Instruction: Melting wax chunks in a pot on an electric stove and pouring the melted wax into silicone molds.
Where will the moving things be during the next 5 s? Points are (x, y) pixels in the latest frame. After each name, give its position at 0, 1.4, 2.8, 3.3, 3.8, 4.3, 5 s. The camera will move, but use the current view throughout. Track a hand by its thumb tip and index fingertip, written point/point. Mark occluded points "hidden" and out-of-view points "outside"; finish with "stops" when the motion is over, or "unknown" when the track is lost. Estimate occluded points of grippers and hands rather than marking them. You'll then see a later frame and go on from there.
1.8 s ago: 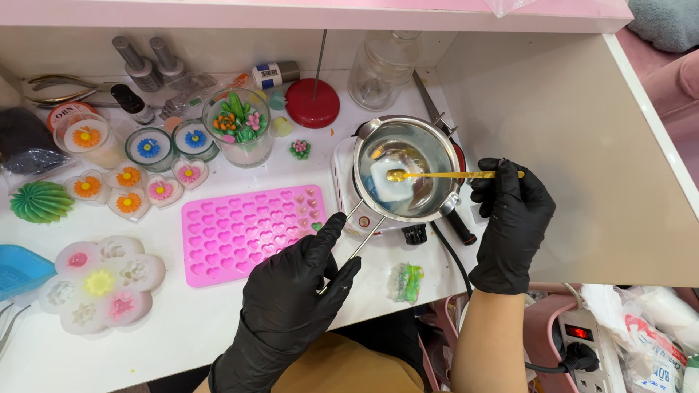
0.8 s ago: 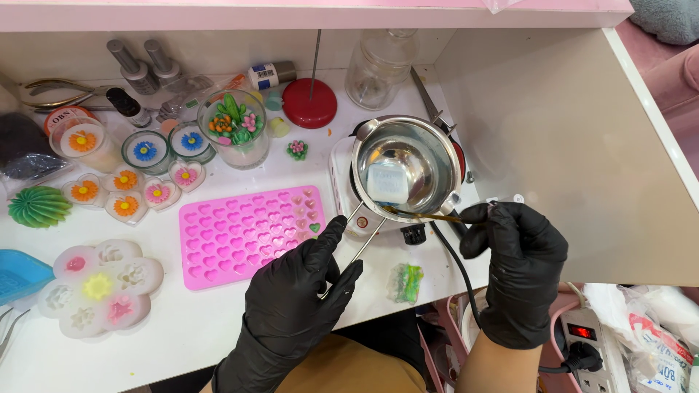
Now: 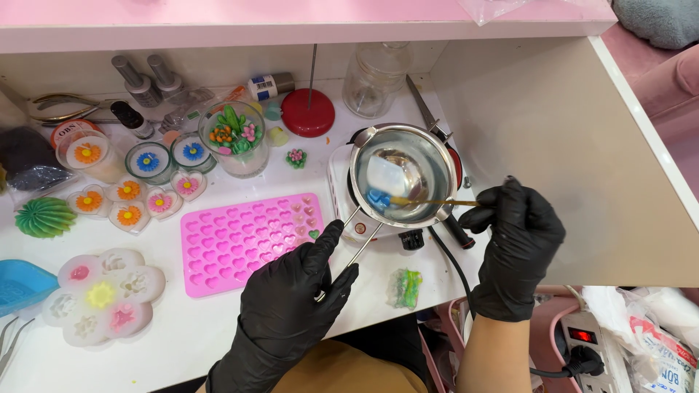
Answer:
long gold stirring spoon: (450, 202) (440, 203) (438, 215) (436, 198) (451, 191) (463, 197) (462, 198)
glass candle with wax succulents: (236, 138) (236, 138) (236, 138) (236, 138) (236, 138) (236, 138) (245, 161)
left hand: (349, 276)/(338, 225) (362, 281)/(367, 247) (350, 248)/(372, 262) (349, 242)/(370, 257) (365, 246)/(371, 265) (295, 197)/(276, 166) (275, 186)/(219, 117)
right hand: (509, 184)/(494, 192) (457, 212)/(454, 205) (446, 214)/(441, 205) (446, 209)/(444, 190) (474, 192)/(465, 184) (496, 205)/(494, 195) (502, 213)/(494, 203)

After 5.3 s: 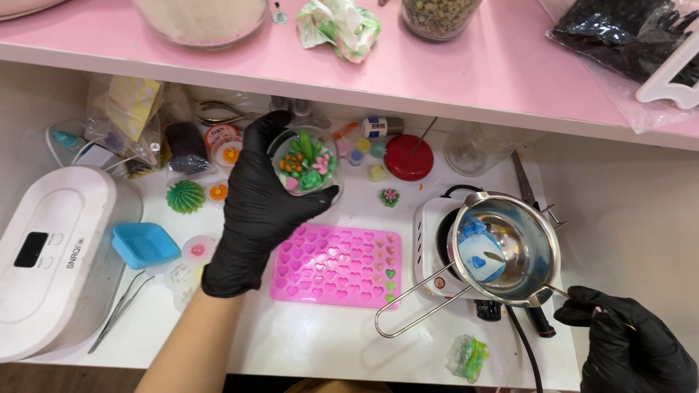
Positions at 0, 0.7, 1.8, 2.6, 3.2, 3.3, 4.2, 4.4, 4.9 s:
long gold stirring spoon: (554, 289) (526, 284) (528, 279) (523, 271) (557, 259) (559, 263) (544, 268) (540, 263) (570, 287)
glass candle with wax succulents: (305, 164) (341, 163) (354, 176) stops
left hand: (337, 193)/(280, 113) (357, 194)/(341, 126) (412, 330)/(420, 260) (425, 324)/(439, 277) (421, 320)/(436, 277) (422, 321)/(435, 278) (426, 322)/(439, 277) (424, 323)/(439, 277) (426, 328)/(442, 279)
right hand: (601, 319)/(589, 302) (559, 297)/(564, 285) (567, 300)/(564, 286) (543, 292)/(544, 272) (609, 284)/(598, 269) (606, 279)/(596, 265) (608, 281)/(591, 271) (602, 275)/(583, 266) (647, 295)/(619, 289)

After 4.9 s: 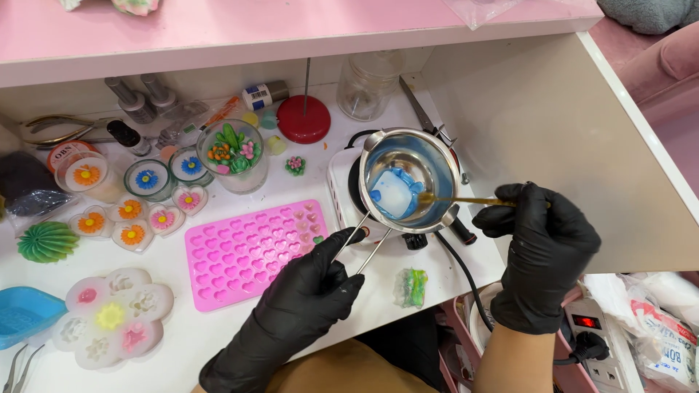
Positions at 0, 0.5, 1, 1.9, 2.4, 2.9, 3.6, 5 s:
long gold stirring spoon: (476, 201) (472, 211) (465, 211) (477, 180) (442, 193) (440, 206) (452, 215) (452, 215)
left hand: (360, 285)/(366, 233) (370, 296)/(369, 233) (369, 295)/(365, 234) (366, 283)/(364, 235) (364, 276)/(366, 236) (310, 256)/(332, 238) (281, 330)/(287, 311) (288, 326)/(285, 316)
right hand: (528, 186)/(508, 189) (522, 194)/(499, 206) (538, 212)/(507, 213) (542, 177)/(517, 180) (465, 205)/(459, 188) (459, 226)/(458, 214) (436, 260)/(448, 250) (362, 289)/(354, 280)

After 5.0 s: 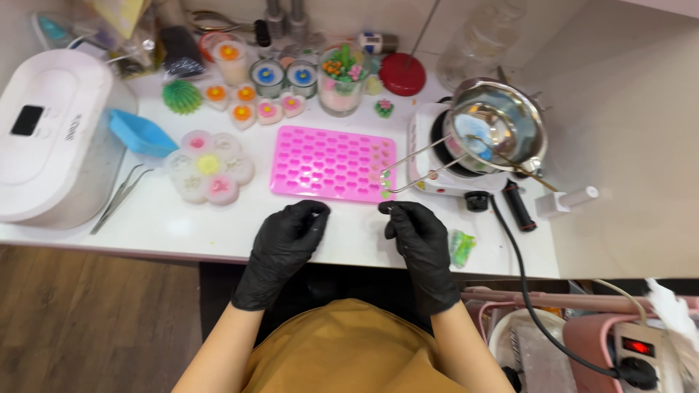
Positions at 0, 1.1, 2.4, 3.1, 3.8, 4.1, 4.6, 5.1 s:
left hand: (323, 220)/(322, 212) (331, 206)/(340, 199) (365, 221)/(362, 203) (354, 212)/(357, 196) (496, 97)/(502, 86) (469, 102)/(476, 86) (331, 172)/(335, 146) (339, 208)/(340, 173)
right hand: (397, 213)/(391, 205) (358, 210)/(354, 207) (381, 207)/(375, 221) (376, 206)/(373, 226) (373, 211)/(372, 236) (371, 215)/(371, 237) (397, 204)/(383, 218) (375, 215)/(376, 190)

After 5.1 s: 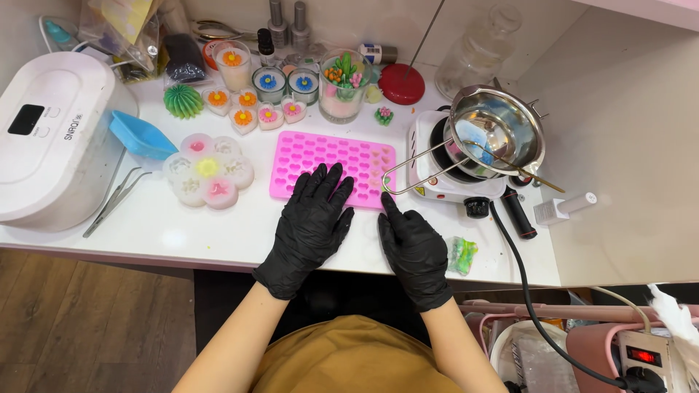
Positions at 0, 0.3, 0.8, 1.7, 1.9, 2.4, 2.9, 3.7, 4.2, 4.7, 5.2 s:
left hand: (348, 213)/(349, 178) (348, 212)/(349, 178) (375, 225)/(373, 177) (379, 218)/(374, 173) (379, 218)/(375, 174) (379, 218)/(374, 174) (373, 214)/(357, 166) (384, 208)/(373, 159) (384, 212)/(377, 159) (387, 210)/(370, 155) (251, 189)/(186, 146)
right hand: (382, 221)/(384, 196) (381, 221)/(383, 197) (381, 225)/(379, 196) (383, 224)/(382, 195) (383, 224)/(382, 195) (382, 223)/(382, 195) (383, 222)/(393, 189) (384, 222)/(391, 190) (389, 222)/(390, 192) (389, 220)/(392, 192) (392, 217)/(396, 186)

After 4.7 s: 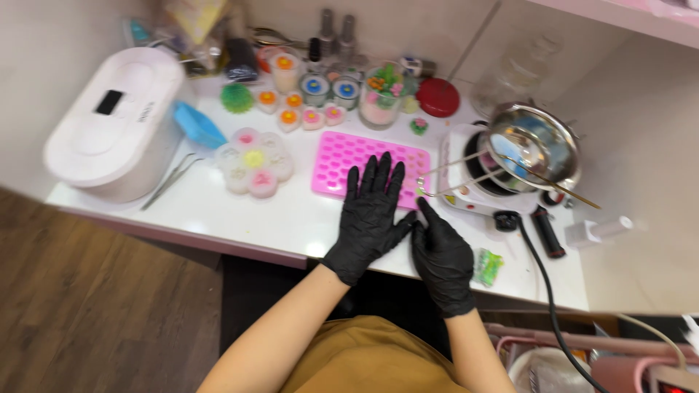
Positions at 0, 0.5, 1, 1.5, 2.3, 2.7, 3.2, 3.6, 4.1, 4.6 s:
left hand: (411, 217)/(399, 163) (285, 187)/(232, 143) (284, 198)/(249, 151) (284, 193)/(240, 147) (281, 199)/(205, 154) (280, 199)/(200, 151) (279, 198)/(201, 156) (280, 199)/(202, 157) (239, 161)/(204, 107) (233, 181)/(264, 151)

